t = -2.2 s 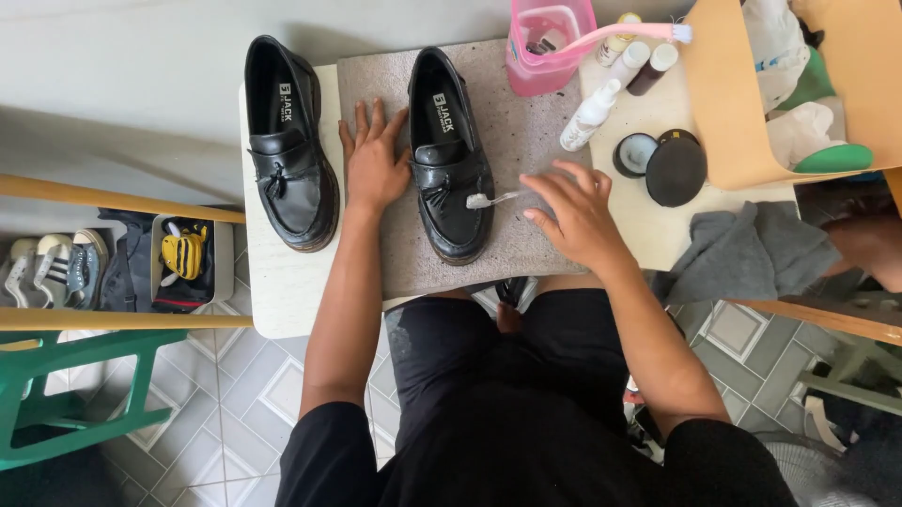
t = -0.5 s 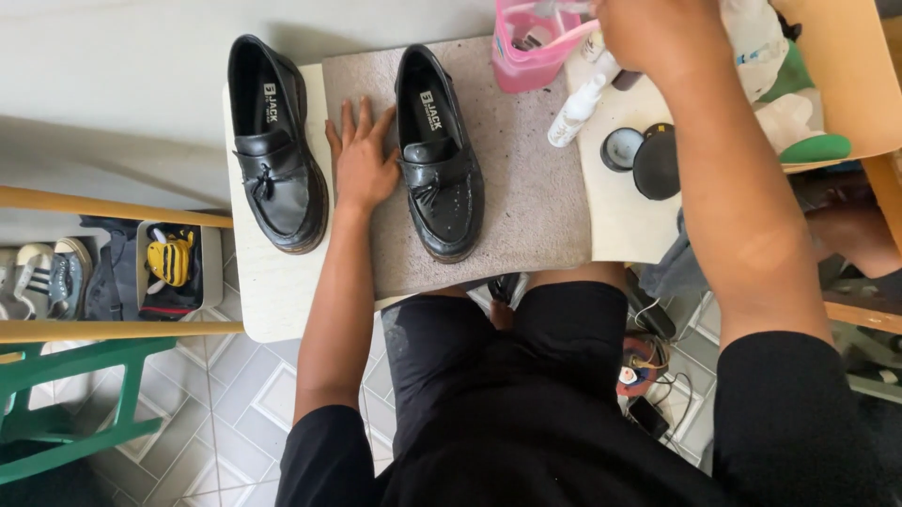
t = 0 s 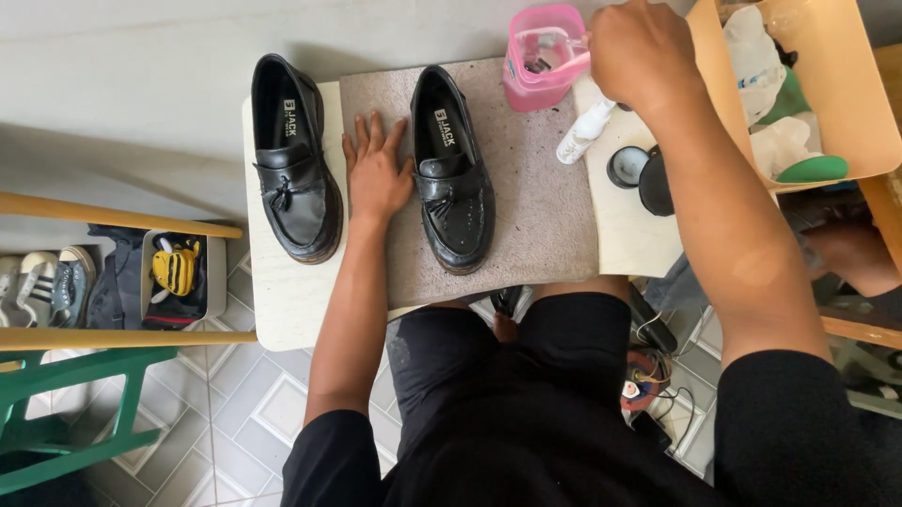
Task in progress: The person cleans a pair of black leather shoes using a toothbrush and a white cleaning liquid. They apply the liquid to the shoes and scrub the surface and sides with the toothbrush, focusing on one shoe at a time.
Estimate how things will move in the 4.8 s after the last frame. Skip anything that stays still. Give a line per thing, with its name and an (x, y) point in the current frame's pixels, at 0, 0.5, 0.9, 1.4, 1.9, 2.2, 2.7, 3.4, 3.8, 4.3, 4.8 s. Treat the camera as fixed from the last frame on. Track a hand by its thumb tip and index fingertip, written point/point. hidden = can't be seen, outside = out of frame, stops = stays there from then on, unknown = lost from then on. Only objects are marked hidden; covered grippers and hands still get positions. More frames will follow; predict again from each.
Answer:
clear toothbrush: (575, 45) (508, 217) (511, 219) (511, 215) (507, 229) (504, 234) (501, 219) (508, 219) stops
right hand: (628, 58)/(618, 69) (531, 225)/(520, 213) (534, 227)/(524, 216) (532, 223)/(522, 211) (528, 237)/(514, 230) (525, 237)/(512, 231) (522, 226)/(512, 220) (534, 229)/(521, 216) (536, 231)/(518, 226) (534, 235)/(519, 229) (532, 228)/(516, 223)

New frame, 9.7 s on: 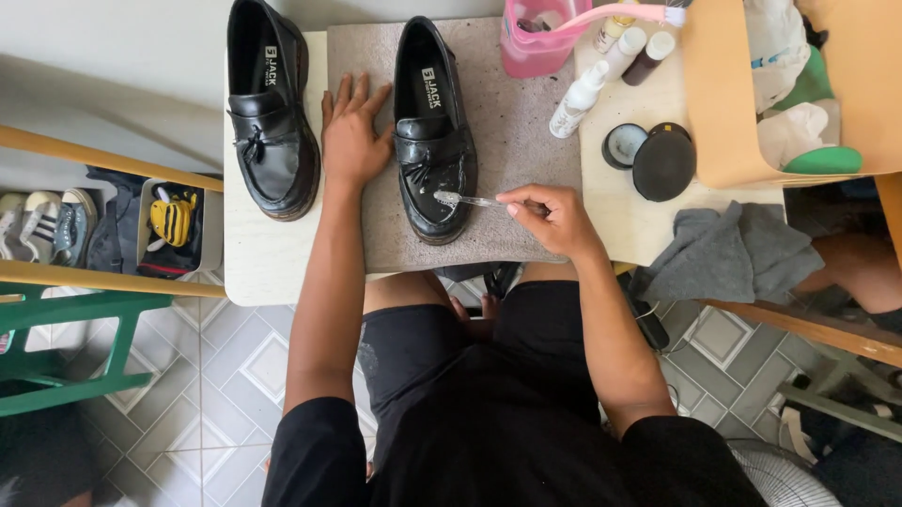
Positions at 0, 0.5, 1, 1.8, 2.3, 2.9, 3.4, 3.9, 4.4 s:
clear toothbrush: (483, 203) (482, 201) (488, 176) (480, 184) (475, 196) (472, 190) (469, 205) (470, 206) (473, 188)
right hand: (510, 208)/(499, 199) (510, 208)/(500, 198) (514, 186)/(502, 178) (503, 192)/(493, 185) (497, 199)/(484, 195) (497, 198)/(483, 195) (492, 206)/(479, 204) (495, 206)/(483, 207) (500, 196)/(485, 192)

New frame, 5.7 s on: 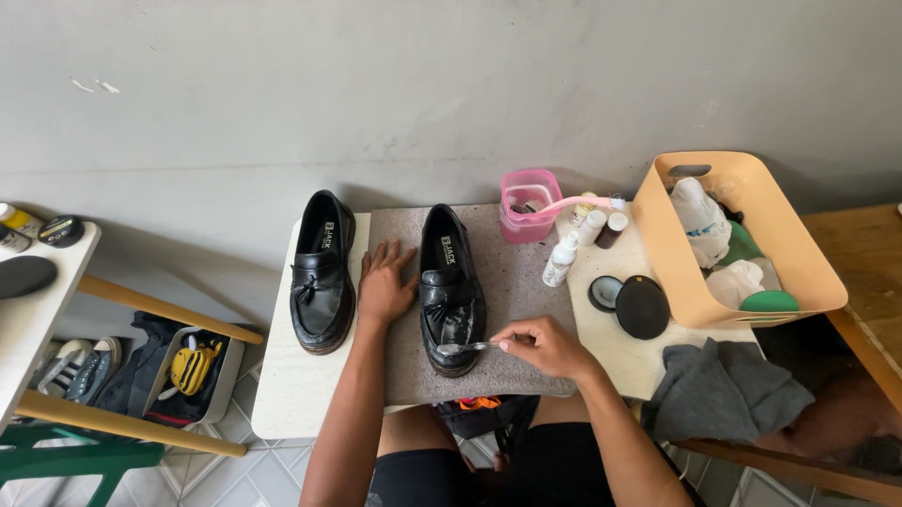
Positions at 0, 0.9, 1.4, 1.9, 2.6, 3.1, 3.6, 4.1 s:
clear toothbrush: (478, 346) (484, 337) (486, 344) (486, 344) (466, 318) (462, 325) (487, 350) (502, 316)
left hand: (419, 277)/(415, 251) (417, 280)/(415, 253) (417, 279)/(416, 252) (415, 254)/(412, 242) (441, 249)/(434, 214) stops
right hand: (502, 344)/(490, 346) (505, 338)/(495, 334) (506, 344)/(497, 345) (507, 341)/(497, 344) (484, 316)/(480, 319) (482, 327)/(473, 327) (510, 348)/(499, 347) (522, 323)/(514, 323)

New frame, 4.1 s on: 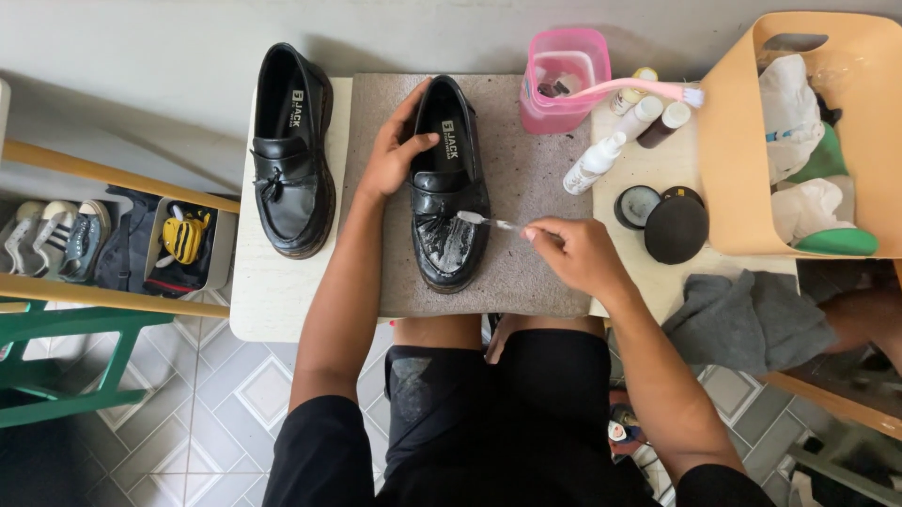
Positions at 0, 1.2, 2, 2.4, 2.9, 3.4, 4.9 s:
clear toothbrush: (506, 225) (487, 234) (487, 242) stops
black leather tassel loafer: (448, 184) (450, 185) (447, 182) (442, 186) (434, 215) (440, 180) (440, 194)
left hand: (435, 137)/(429, 81) (438, 136)/(429, 80) (432, 134)/(424, 81) (427, 134)/(416, 80) (419, 169)/(407, 105) (419, 132)/(410, 72) (436, 139)/(425, 88)
right hand: (529, 236)/(520, 232) (507, 241)/(502, 240) (514, 386)/(504, 387) (472, 396)/(468, 388) (458, 334)/(452, 326) (479, 366)/(467, 353) (502, 242)/(494, 244)

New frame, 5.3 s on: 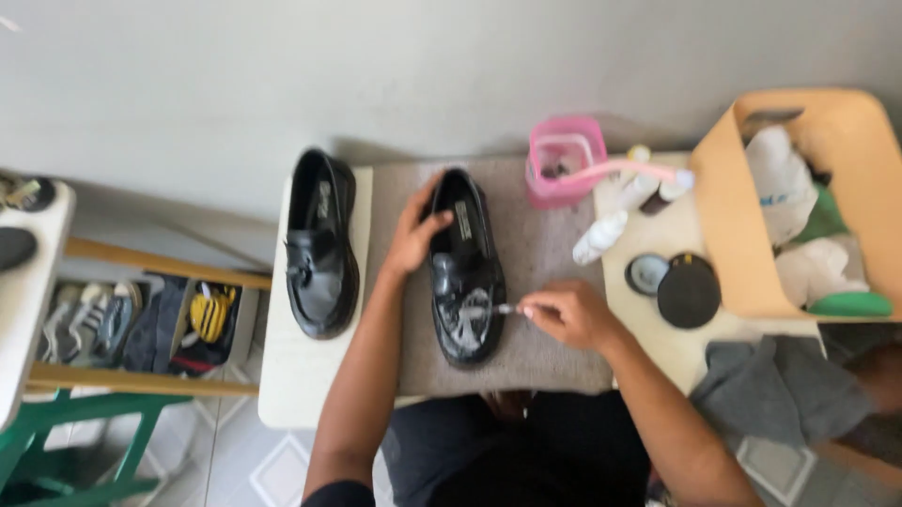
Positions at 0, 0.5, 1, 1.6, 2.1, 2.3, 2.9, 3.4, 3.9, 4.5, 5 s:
clear toothbrush: (506, 310) (505, 304) (505, 312) (501, 307) (484, 319) (478, 318) (509, 322) (521, 307) (570, 260) (587, 156) (575, 206)
black leather tassel loafer: (465, 268) (465, 271) (464, 271) (464, 266) (464, 264) (465, 263) (463, 263) (465, 265) (464, 264) (461, 265) (445, 255)
left hand: (451, 214)/(440, 174) (447, 215)/(444, 172) (457, 216)/(448, 171) (455, 216)/(447, 173) (459, 214)/(448, 170) (458, 214)/(447, 170) (460, 214)/(448, 169) (448, 218)/(445, 175) (443, 220)/(441, 176) (425, 213)/(435, 181) (409, 216)/(418, 176)
right hand: (525, 308)/(519, 306) (523, 309)/(516, 307) (525, 311)/(516, 315) (522, 309)/(515, 311) (505, 316)/(500, 323) (498, 316)/(498, 321) (534, 320)/(529, 332) (543, 312)/(541, 326) (607, 273)/(602, 274) (611, 153)/(605, 152) (606, 214)/(591, 207)

